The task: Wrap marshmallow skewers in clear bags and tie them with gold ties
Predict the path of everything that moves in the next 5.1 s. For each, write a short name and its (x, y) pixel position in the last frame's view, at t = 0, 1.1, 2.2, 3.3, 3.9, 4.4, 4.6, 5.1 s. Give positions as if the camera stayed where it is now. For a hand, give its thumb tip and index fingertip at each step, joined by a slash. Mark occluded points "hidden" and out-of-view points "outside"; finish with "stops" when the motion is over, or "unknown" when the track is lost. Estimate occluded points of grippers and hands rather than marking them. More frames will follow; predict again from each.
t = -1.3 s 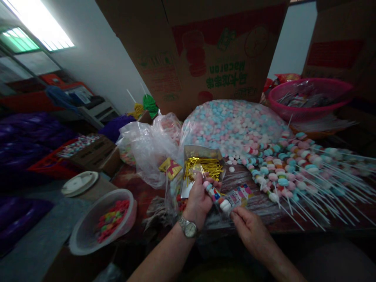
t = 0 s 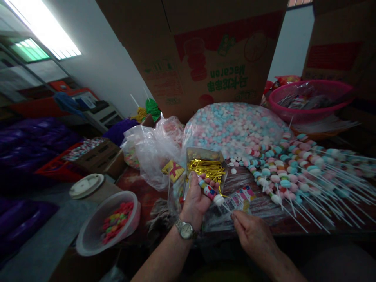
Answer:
pastel marshmallow skewer: (212, 193) (210, 193) (215, 180) (212, 211) (200, 234) (197, 219) (196, 213) (182, 212)
clear printed candy bag: (209, 190) (208, 189) (214, 180) (218, 204) (202, 231) (200, 216) (199, 211) (182, 210)
left hand: (195, 172)/(204, 176) (207, 173)/(209, 178) unknown
right hand: (236, 218)/(235, 228) (233, 221)/(228, 227) (233, 204)/(227, 209) (236, 195)/(234, 194) (227, 193)/(224, 190) (216, 240)/(227, 261) (208, 197)/(212, 217) (202, 163)/(201, 165)

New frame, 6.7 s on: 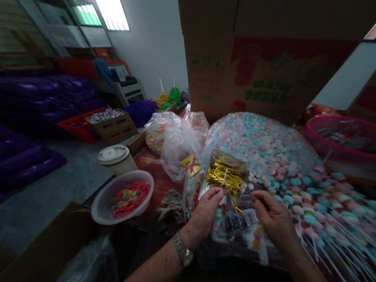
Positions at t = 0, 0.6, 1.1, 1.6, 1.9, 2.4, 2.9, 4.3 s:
pastel marshmallow skewer: (218, 215) (231, 218) (228, 246) (242, 199) (250, 202) hidden hidden hidden
clear printed candy bag: (219, 213) (232, 215) (228, 244) (242, 199) (250, 202) hidden hidden hidden
gold twist tie: (249, 194) (237, 207) (242, 221) (237, 212) hidden hidden hidden hidden
left hand: (227, 193)/(228, 195) (236, 206)/(237, 217) (242, 224)/(241, 217) (220, 183)/(231, 186) (242, 211)/(246, 217) (267, 227)/(259, 226) (258, 201)/(254, 203) (248, 214)/(247, 218)
right hand: (245, 201)/(240, 202) (239, 212)/(240, 186) (237, 226)/(235, 231) (242, 220)/(239, 226) (235, 216)/(238, 227) unknown

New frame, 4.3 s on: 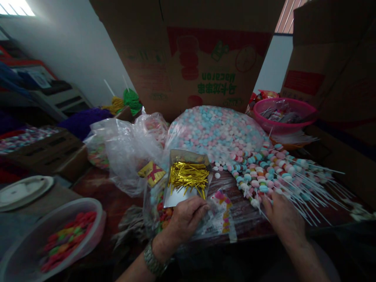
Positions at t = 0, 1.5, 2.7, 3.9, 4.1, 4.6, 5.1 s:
pastel marshmallow skewer: (253, 197) (209, 213) (206, 209) (212, 210) (208, 209) (211, 210) (208, 206)
clear printed candy bag: (209, 208) (201, 197) (198, 198) (199, 198) (200, 195) (203, 197) (200, 194)
left hand: (208, 210)/(208, 214) (200, 177)/(206, 181) (191, 172)/(200, 175) (195, 173)/(199, 174) (196, 174)/(200, 175) (199, 177)/(207, 184) (192, 172)/(200, 174)
right hand: (260, 198)/(262, 203) (219, 234)/(219, 249) (221, 235)/(219, 246) (229, 230)/(230, 245) (223, 230)/(226, 248) (223, 232)/(219, 246) (222, 231)/(221, 245)

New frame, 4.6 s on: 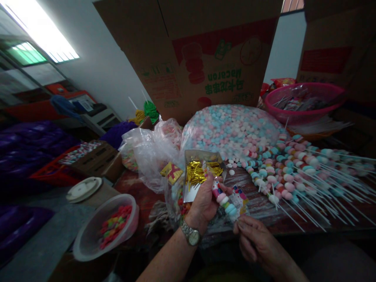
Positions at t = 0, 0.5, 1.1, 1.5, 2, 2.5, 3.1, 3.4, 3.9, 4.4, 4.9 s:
pastel marshmallow skewer: (224, 202) (222, 199) (225, 198) (216, 188) (218, 181) (218, 209) (203, 207) (196, 206) (187, 216) (191, 219) (202, 221)
clear printed candy bag: (216, 190) (213, 187) (219, 191) (218, 190) (219, 183) (223, 206) (206, 205) (197, 204) (187, 214) (191, 217) (202, 218)
gold twist tie: hidden hidden hidden hidden hidden hidden hidden hidden (215, 174) (208, 199) (208, 201)
left hand: (212, 172)/(220, 178) (204, 167)/(212, 169) (209, 170)/(222, 179) (218, 173)/(224, 183) (238, 204)/(242, 214) (224, 212)/(228, 212) (216, 234)/(216, 236) (197, 211)/(198, 218) (192, 195)/(194, 197) (197, 198)/(201, 199) (206, 198)/(209, 200)
right hand: (238, 223)/(235, 235) (237, 222)/(237, 235) (244, 222)/(238, 223) (237, 216)/(232, 223) (238, 205)/(232, 209) (240, 205)/(238, 209) (221, 231)/(225, 243) (214, 191)/(215, 200) (217, 173)/(216, 178) (208, 203)/(210, 211) (208, 201)/(213, 207)

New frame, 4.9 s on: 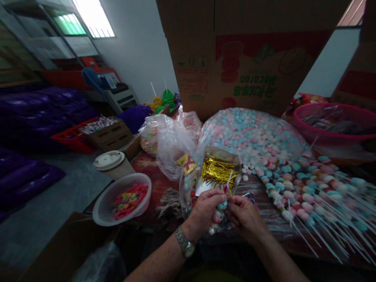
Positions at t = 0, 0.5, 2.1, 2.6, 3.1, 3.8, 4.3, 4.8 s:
pastel marshmallow skewer: (219, 215) (223, 220) (236, 183) (290, 216) hidden hidden hidden hidden
clear printed candy bag: (219, 213) (224, 218) (236, 183) (290, 216) hidden hidden hidden hidden
gold twist tie: (226, 198) (233, 201) (228, 202) hidden hidden hidden hidden hidden
pink, yellow and white marshmallow skewer: hidden hidden hidden hidden hidden (288, 197) (284, 195) (297, 200)
clear printed candy bag: hidden hidden hidden hidden (241, 204) (243, 197) (242, 201) (246, 193)
left hand: (226, 195)/(227, 197) (233, 204)/(234, 211) (213, 187)/(234, 194) unknown
right hand: (228, 198)/(229, 205) (234, 205)/(229, 182) (227, 202)/(228, 212) (295, 231)/(292, 216) unknown

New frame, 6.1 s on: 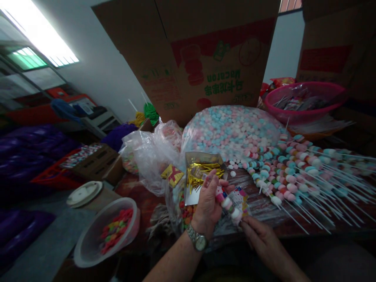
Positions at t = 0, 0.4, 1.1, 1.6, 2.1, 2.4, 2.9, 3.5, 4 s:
pink, yellow and white marshmallow skewer: (227, 204) (224, 189) (222, 187) (218, 199) (198, 247) (194, 242) (187, 235) (196, 228) (203, 217)
clear printed candy bag: (221, 195) (223, 186) (221, 184) (224, 200) (202, 244) (197, 239) (191, 231) (199, 225) (206, 214)
gold twist tie: hidden hidden hidden hidden hidden hidden (221, 196) (222, 197) (212, 189)
left hand: (216, 175)/(217, 173) (231, 193)/(238, 202) (232, 186)/(236, 201) (222, 205)/(218, 185) (220, 218)/(215, 220) (218, 243)/(219, 247) (197, 209)/(198, 215) (206, 205)/(206, 211) (208, 194)/(210, 197)
right hand: (241, 224)/(242, 236) (234, 212)/(234, 224) (237, 214)/(230, 209) (245, 209)/(247, 221) (228, 225)/(211, 218) (220, 246)/(231, 262) (227, 200)/(226, 206) (226, 199)/(225, 202) (214, 198)/(209, 188)

